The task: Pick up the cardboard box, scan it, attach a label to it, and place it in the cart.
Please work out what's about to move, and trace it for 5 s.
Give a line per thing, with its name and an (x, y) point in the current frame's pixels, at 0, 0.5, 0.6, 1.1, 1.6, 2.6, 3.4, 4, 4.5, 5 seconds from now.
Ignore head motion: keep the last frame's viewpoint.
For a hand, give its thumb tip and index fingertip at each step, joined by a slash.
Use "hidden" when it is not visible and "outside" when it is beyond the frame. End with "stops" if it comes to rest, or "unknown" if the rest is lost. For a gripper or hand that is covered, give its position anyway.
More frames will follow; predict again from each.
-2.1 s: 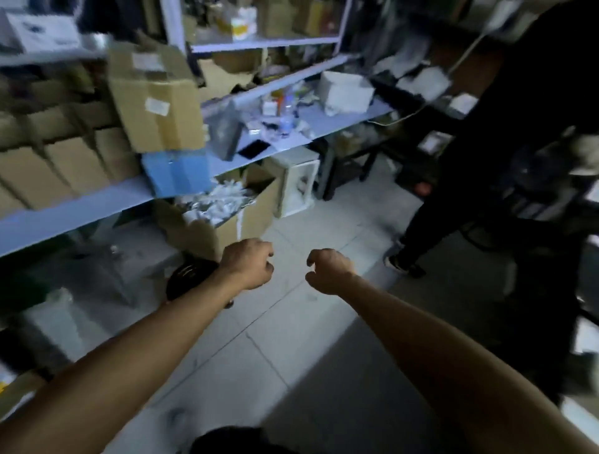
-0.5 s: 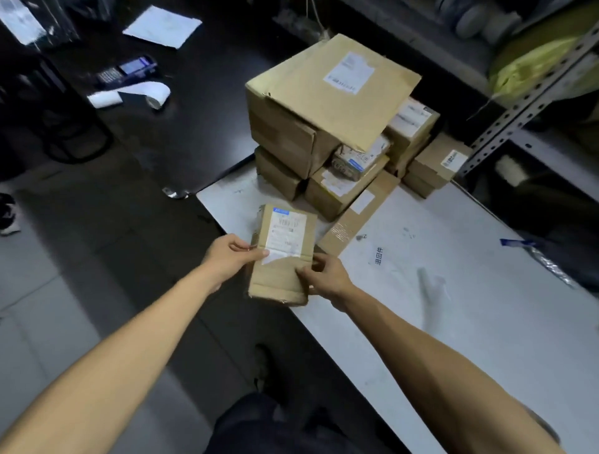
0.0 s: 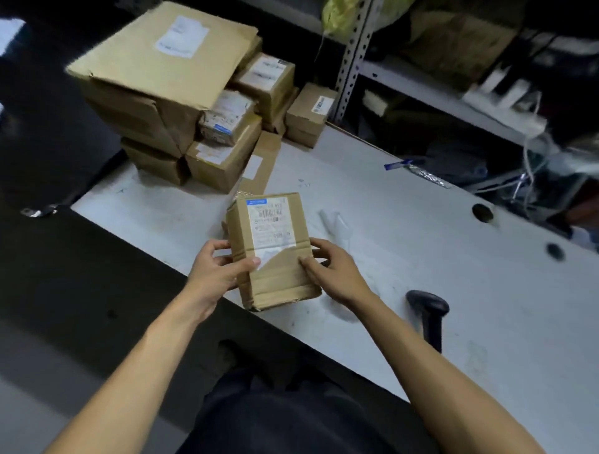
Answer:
small cardboard box with blue-marked shipping label: (272, 250) (381, 284) (378, 275) (373, 257) (425, 246) (423, 258) stops
black handheld barcode scanner: (430, 316) (437, 324) (450, 311) (490, 283) (473, 319) (461, 337) stops
white label roll with trailing backing strip: (337, 234) (337, 234) (337, 234) (337, 234) (337, 234) (334, 294) (357, 290) (365, 303) (358, 311) (345, 289)
left hand: (258, 262)/(237, 245) (363, 292)/(343, 268) (361, 285)/(340, 261) (360, 269)/(335, 249) (418, 244)/(392, 233) (353, 311)/(345, 277) (371, 297)/(385, 248) (374, 265)/(376, 263) (322, 235)/(323, 238) (411, 254)/(416, 254)
right hand: (303, 253)/(297, 240) (422, 316)/(423, 327) (432, 303)/(431, 316) (462, 270)/(457, 295) (466, 307)/(464, 331) (363, 295)/(362, 294) (383, 273)/(367, 262) (390, 269)/(377, 258) (380, 274)/(370, 266) (422, 255)/(410, 260)

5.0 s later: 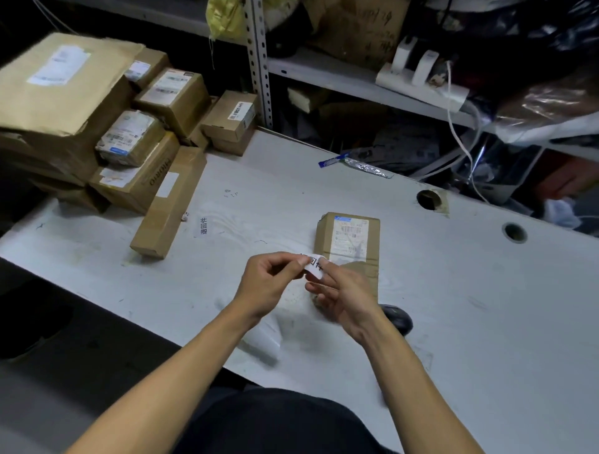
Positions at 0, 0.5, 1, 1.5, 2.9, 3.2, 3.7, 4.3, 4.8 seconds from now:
small cardboard box with blue-marked shipping label: (349, 253) (349, 253) (350, 259) (260, 279) hidden hidden hidden outside hidden
white sticker with Chinese characters: (314, 266) (344, 275) (346, 279) (265, 298) hidden hidden outside outside hidden
left hand: (303, 261)/(309, 260) (339, 269)/(333, 268) (334, 274)/(317, 262) (244, 318)/(222, 297) unknown
right hand: (318, 259)/(308, 267) (349, 273)/(343, 272) (369, 277)/(376, 261) (312, 254)/(305, 252) unknown

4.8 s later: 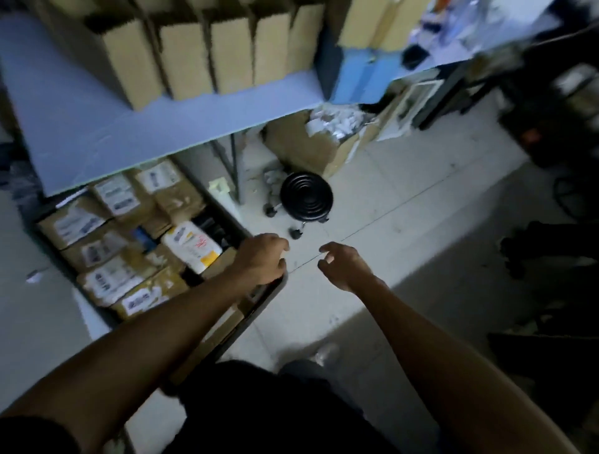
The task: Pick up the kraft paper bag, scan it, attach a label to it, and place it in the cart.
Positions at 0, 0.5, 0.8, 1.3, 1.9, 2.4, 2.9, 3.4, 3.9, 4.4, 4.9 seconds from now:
left hand: (284, 258)/(286, 248) outside outside outside outside outside outside outside outside outside outside
right hand: (320, 261)/(319, 251) outside outside outside outside outside outside outside outside outside outside

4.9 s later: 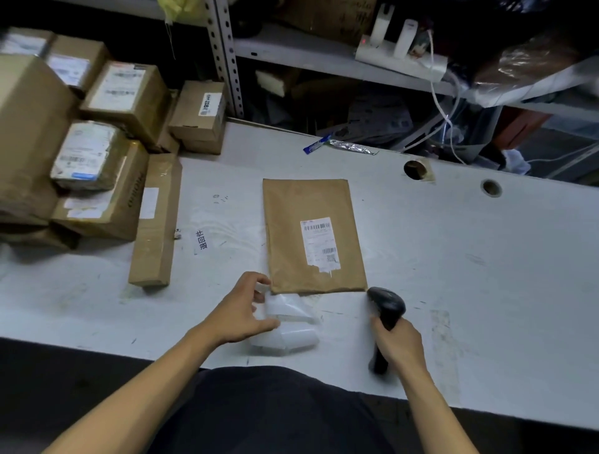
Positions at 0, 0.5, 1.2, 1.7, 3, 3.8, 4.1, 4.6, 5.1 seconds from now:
white label roll with trailing backing strip: (285, 325) (288, 319) (269, 308) (279, 294) (284, 286) (293, 320) (284, 323) stops
white sticker with Chinese characters: hidden hidden hidden hidden (263, 254) (221, 240) (262, 255) (282, 269) (307, 274)
left hand: (279, 320)/(271, 284) (280, 317)/(272, 284) (257, 313)/(258, 267) (259, 302)/(268, 258) (270, 267)/(263, 249) (211, 243)/(215, 245) (247, 256)/(259, 247) (279, 251)/(272, 248) (275, 259)/(260, 245)
right hand: (376, 314)/(378, 334) (305, 302)/(311, 298) (272, 289)/(286, 295) (288, 271)/(288, 246) (268, 266)/(278, 251) (282, 300)/(286, 287) (272, 263)/(265, 275) (281, 266)/(284, 269) (315, 275)/(334, 254)

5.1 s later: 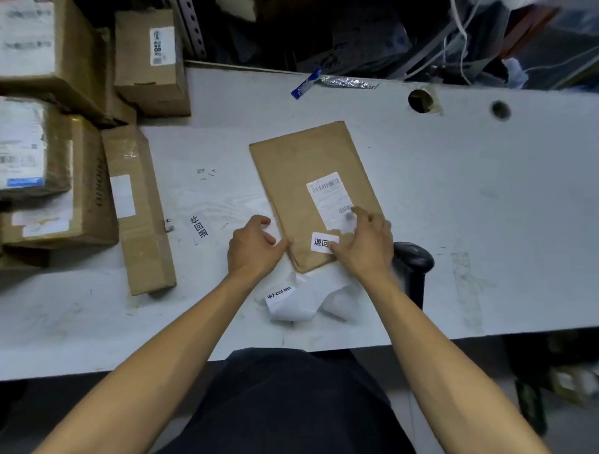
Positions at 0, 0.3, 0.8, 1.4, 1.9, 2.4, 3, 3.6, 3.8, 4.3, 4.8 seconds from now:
flat kraft paper bag: (316, 195) (318, 196) (415, 199) outside outside outside outside outside outside outside outside
white sticker with Chinese characters: (325, 243) (330, 243) (381, 258) outside outside outside outside outside outside outside outside
left hand: (291, 235)/(269, 222) (303, 231)/(298, 225) (388, 231)/(396, 221) outside outside outside outside outside outside outside outside
right hand: (335, 243)/(351, 217) (350, 235)/(381, 206) (436, 223)/(433, 213) outside outside outside outside outside outside outside outside

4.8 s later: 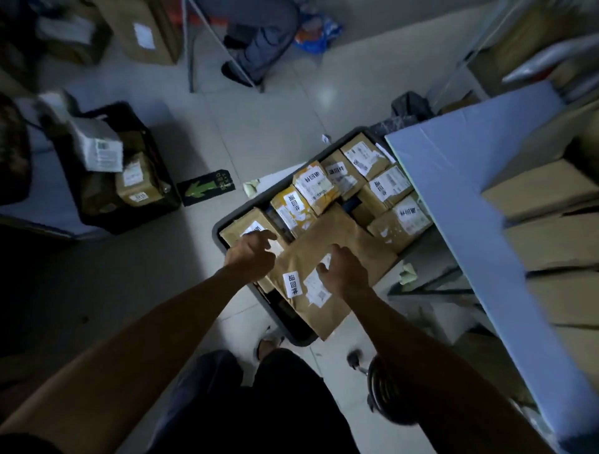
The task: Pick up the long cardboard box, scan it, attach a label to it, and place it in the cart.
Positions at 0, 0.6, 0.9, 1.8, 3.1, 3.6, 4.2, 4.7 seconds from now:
left hand: (267, 255)/(275, 240) outside outside unknown
right hand: (318, 264)/(328, 252) outside outside unknown

